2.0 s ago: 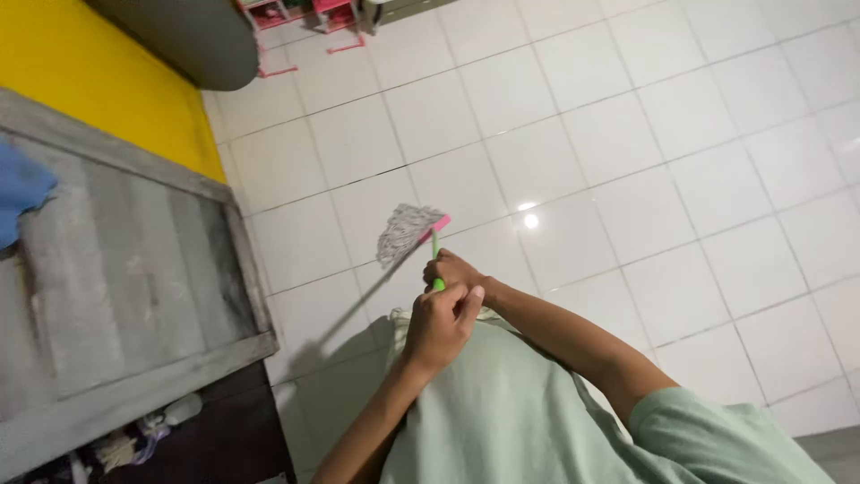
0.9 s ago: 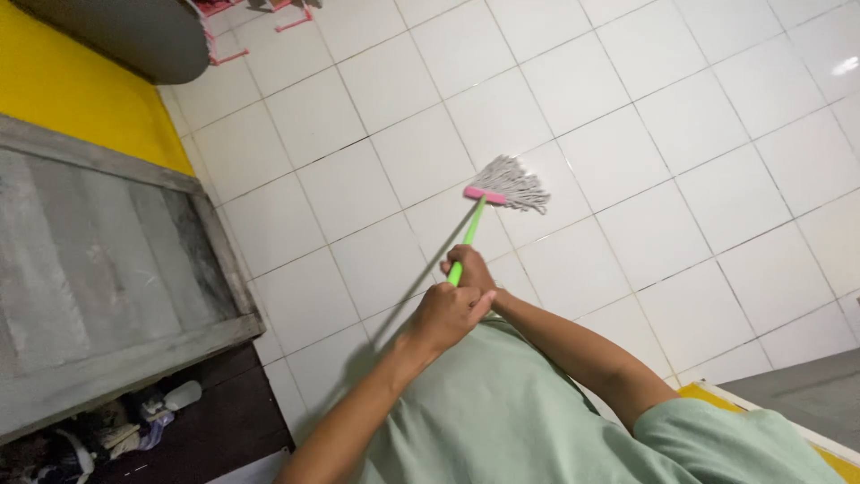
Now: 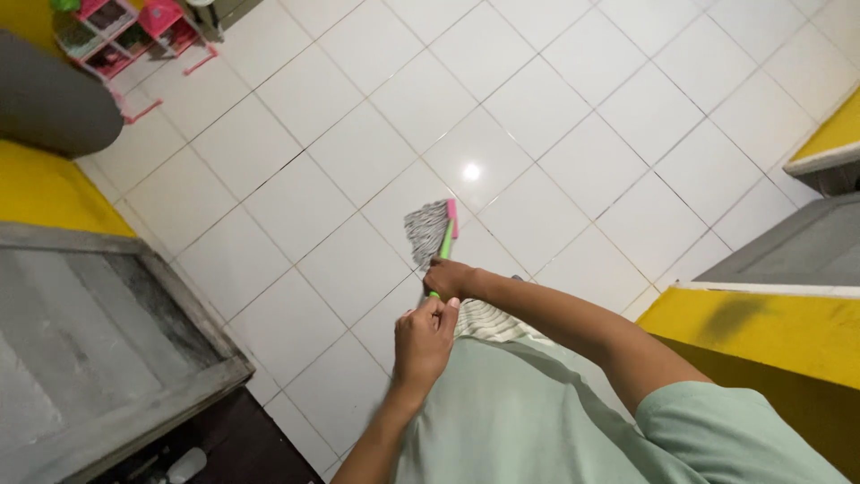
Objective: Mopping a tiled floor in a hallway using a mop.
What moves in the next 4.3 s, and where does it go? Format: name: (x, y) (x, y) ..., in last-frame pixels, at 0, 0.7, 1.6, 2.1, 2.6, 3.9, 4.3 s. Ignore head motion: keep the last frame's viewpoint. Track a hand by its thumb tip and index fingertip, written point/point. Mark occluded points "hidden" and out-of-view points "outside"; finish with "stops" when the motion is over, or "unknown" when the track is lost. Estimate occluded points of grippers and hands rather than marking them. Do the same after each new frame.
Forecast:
string mop with green handle and pink head: (447, 238) (587, 153) (651, 16) outside outside outside outside
left hand: (456, 299)/(441, 322) (610, 199)/(596, 215) (637, 68)/(636, 63) outside outside outside outside
right hand: (440, 298)/(442, 294) (541, 218)/(540, 214) (609, 96)/(606, 76) (654, 7)/outside outside outside outside

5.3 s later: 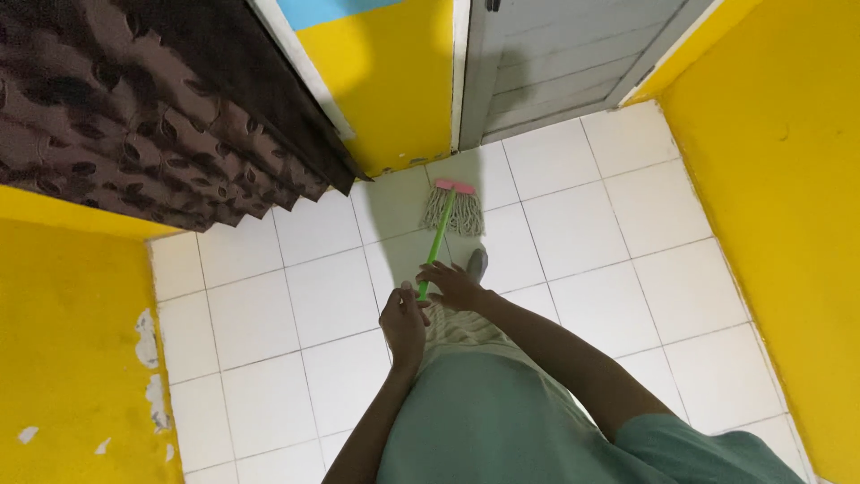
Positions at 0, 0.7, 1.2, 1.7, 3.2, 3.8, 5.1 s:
string mop with green handle and pink head: (442, 229) (541, 102) (592, 99) (434, 145) (559, 215) (477, 304) (541, 399)
left hand: (408, 286)/(419, 296) (494, 96)/(494, 140) (541, 128)/(536, 148) (416, 170)/(414, 190) (561, 284)/(540, 293) (491, 391)/(478, 406) outside
right hand: (428, 298)/(418, 279) (474, 165)/(488, 167) (530, 141)/(541, 145) (403, 201)/(409, 193) (527, 259)/(535, 263) (460, 342)/(468, 344) (528, 425)/(536, 427)

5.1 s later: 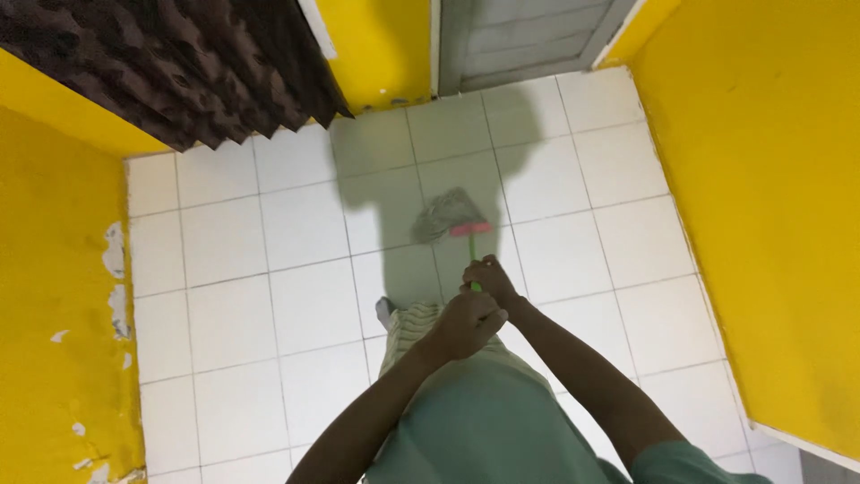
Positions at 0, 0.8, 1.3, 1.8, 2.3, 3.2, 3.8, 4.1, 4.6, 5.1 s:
string mop with green handle and pink head: (472, 242) (504, 325) (332, 433) (416, 449) (600, 451) outside outside outside outside outside
left hand: (502, 316)/(487, 329) (501, 413)/(482, 427) outside outside outside outside outside outside outside outside
right hand: (466, 290)/(472, 292) (469, 350)/(480, 351) (347, 460)/(359, 453) (425, 452)/(430, 449) (568, 472)/(576, 475) outside outside outside outside outside

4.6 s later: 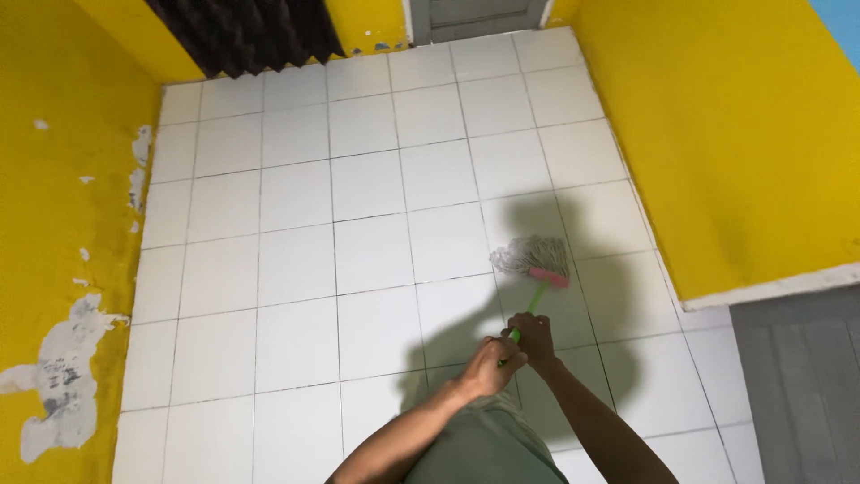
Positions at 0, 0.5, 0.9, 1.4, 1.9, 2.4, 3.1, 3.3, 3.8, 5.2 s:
string mop with green handle and pink head: (536, 294) (412, 388) outside outside outside outside outside outside outside outside
left hand: (522, 358)/(508, 363) (413, 466)/outside outside outside outside outside outside outside outside outside
right hand: (504, 332)/(512, 332) (393, 424)/(402, 418) outside outside outside outside outside outside outside outside

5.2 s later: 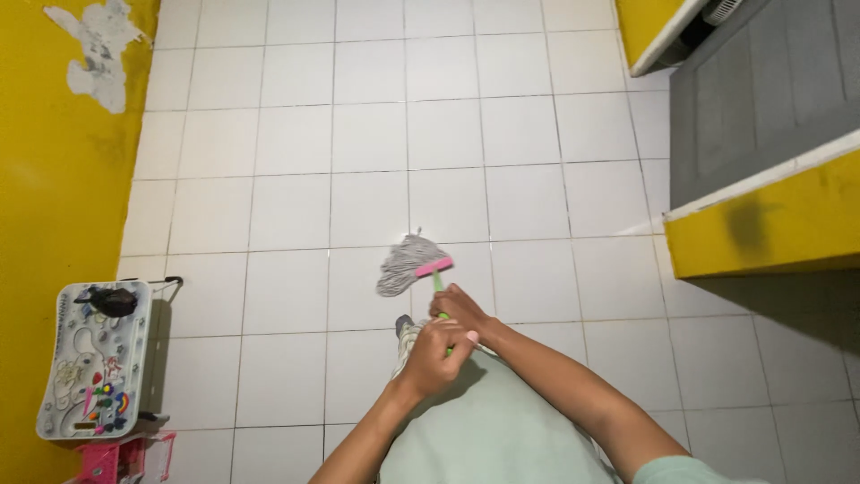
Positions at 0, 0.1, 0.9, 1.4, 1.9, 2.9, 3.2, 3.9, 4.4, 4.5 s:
string mop with green handle and pink head: (438, 281) (480, 290) (585, 370) (392, 451) outside outside outside outside outside outside
left hand: (469, 332)/(453, 350) (508, 352)/(486, 365) (592, 453)/(567, 460) outside outside outside outside outside outside outside
right hand: (435, 324)/(440, 323) (467, 330)/(471, 328) (541, 392)/(552, 396) outside outside outside outside outside outside outside

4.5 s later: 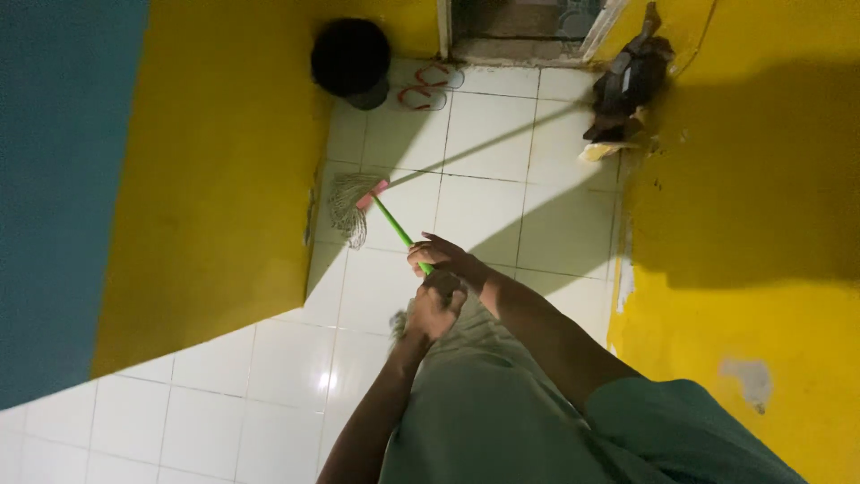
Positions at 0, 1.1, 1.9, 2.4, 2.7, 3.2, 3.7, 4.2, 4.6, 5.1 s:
string mop with green handle and pink head: (391, 219) (620, 226) (339, 250) (347, 309) (476, 326) (548, 396) (359, 395) (287, 471) outside outside
left hand: (460, 292)/(461, 288) (604, 308)/(590, 305) (351, 347)/(347, 351) (365, 406)/(365, 411) (484, 442)/(476, 446) (526, 483)/(508, 481) outside outside outside outside
right hand: (413, 268)/(423, 269) (571, 263)/(577, 269) (337, 292)/(343, 291) (357, 350)/(367, 345) (461, 362)/(472, 361) (507, 395)/(516, 399) (348, 425)/(358, 399) outside/(320, 474) outside outside

